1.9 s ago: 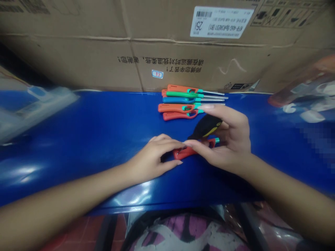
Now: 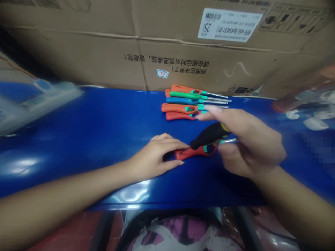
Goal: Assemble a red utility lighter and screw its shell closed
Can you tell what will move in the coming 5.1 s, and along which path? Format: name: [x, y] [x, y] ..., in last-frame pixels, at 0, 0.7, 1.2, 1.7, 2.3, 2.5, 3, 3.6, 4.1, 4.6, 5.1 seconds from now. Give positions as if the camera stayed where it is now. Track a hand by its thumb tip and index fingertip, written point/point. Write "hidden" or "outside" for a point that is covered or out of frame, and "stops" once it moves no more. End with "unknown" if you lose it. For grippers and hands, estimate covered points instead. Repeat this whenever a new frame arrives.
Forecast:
black and yellow screwdriver: [208, 136] [210, 143] [207, 128] [205, 135] [206, 137] [204, 139] [209, 135] [203, 136] [208, 144] [206, 137] [205, 149]
red utility lighter: [195, 151] [192, 153] [196, 150] [196, 151] [195, 152] [194, 152] [193, 151] [193, 152] [188, 153] [192, 152] [185, 153]
right hand: [207, 146]/[202, 114] [205, 150]/[203, 119] [213, 130]/[205, 99] [210, 141]/[201, 116] [206, 143]/[200, 120] [203, 147]/[199, 120] [202, 141]/[203, 111] [208, 145]/[201, 117] [198, 153]/[193, 129] [208, 147]/[204, 111] [202, 159]/[192, 139]

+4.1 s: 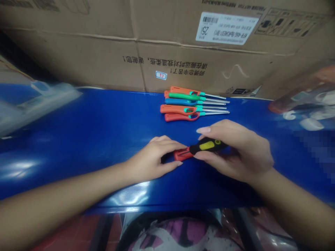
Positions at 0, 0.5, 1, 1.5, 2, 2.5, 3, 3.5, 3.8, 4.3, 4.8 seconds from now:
black and yellow screwdriver: [206, 146] [204, 138] [204, 150] [204, 145] [204, 138] [205, 146] [204, 144] [202, 141] [200, 145] [201, 138] [202, 144]
right hand: [197, 154]/[191, 130] [206, 148]/[202, 113] [201, 161]/[191, 141] [207, 157]/[194, 130] [209, 146]/[198, 119] [201, 153]/[195, 135] [203, 156]/[193, 130] [208, 151]/[192, 124] [202, 153]/[188, 132] [206, 150]/[191, 126] [205, 153]/[191, 129]

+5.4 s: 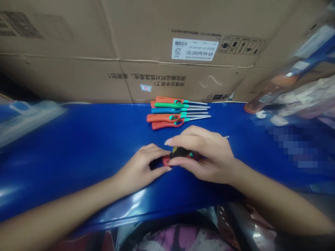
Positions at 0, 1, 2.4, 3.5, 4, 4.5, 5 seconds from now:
black and yellow screwdriver: [181, 153] [281, 80] [231, 113] [233, 120] stops
red utility lighter: [167, 161] [179, 153] [181, 98] [182, 112] [179, 115] [179, 118] [175, 120]
orange utility lighter: [163, 118] [163, 118] hidden [163, 140] [163, 173] stops
blue utility lighter: [165, 111] [165, 111] hidden [178, 122] [175, 134] [171, 138] [171, 138]
green utility lighter: [169, 105] [169, 105] hidden [178, 118] [178, 126] stops
left hand: [171, 168]/[172, 160] [159, 163]/[171, 147] [179, 117]/[181, 104] [183, 130]/[175, 107] [187, 141]/[170, 114] [168, 122]/[173, 120] [165, 123]/[168, 119]
right hand: [173, 163]/[167, 145] [240, 95]/[257, 93] [228, 124]/[223, 119] [190, 122]/[193, 109] [186, 140]/[189, 118] [195, 128]/[193, 129] [203, 128]/[204, 131]

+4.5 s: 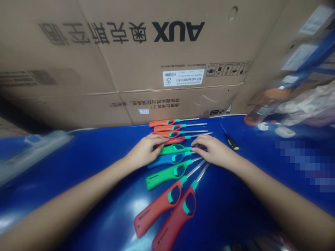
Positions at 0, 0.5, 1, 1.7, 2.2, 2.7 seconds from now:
red utility lighter: [175, 140] [172, 141] [172, 143] [170, 144] stops
red utility lighter: [177, 220] [177, 220] [177, 220] [179, 215] [185, 211] [188, 214]
orange utility lighter: [159, 207] [159, 207] [159, 207] [170, 199] [179, 190] [180, 191]
blue utility lighter: [167, 160] [167, 160] [167, 160] [167, 160] [169, 160] [176, 160]
green utility lighter: [166, 175] [166, 175] [166, 175] [174, 174] [178, 171] [182, 171]
left hand: [164, 144]/[171, 141] [162, 145]/[166, 139] [162, 142]/[166, 141] [174, 241]/[181, 183] [179, 231]/[188, 182] [187, 209]/[184, 164]
right hand: [193, 148]/[192, 149] [201, 148]/[203, 151] [202, 148]/[200, 148] [196, 159]/[196, 158] [207, 142]/[207, 134] [229, 141]/[230, 134]

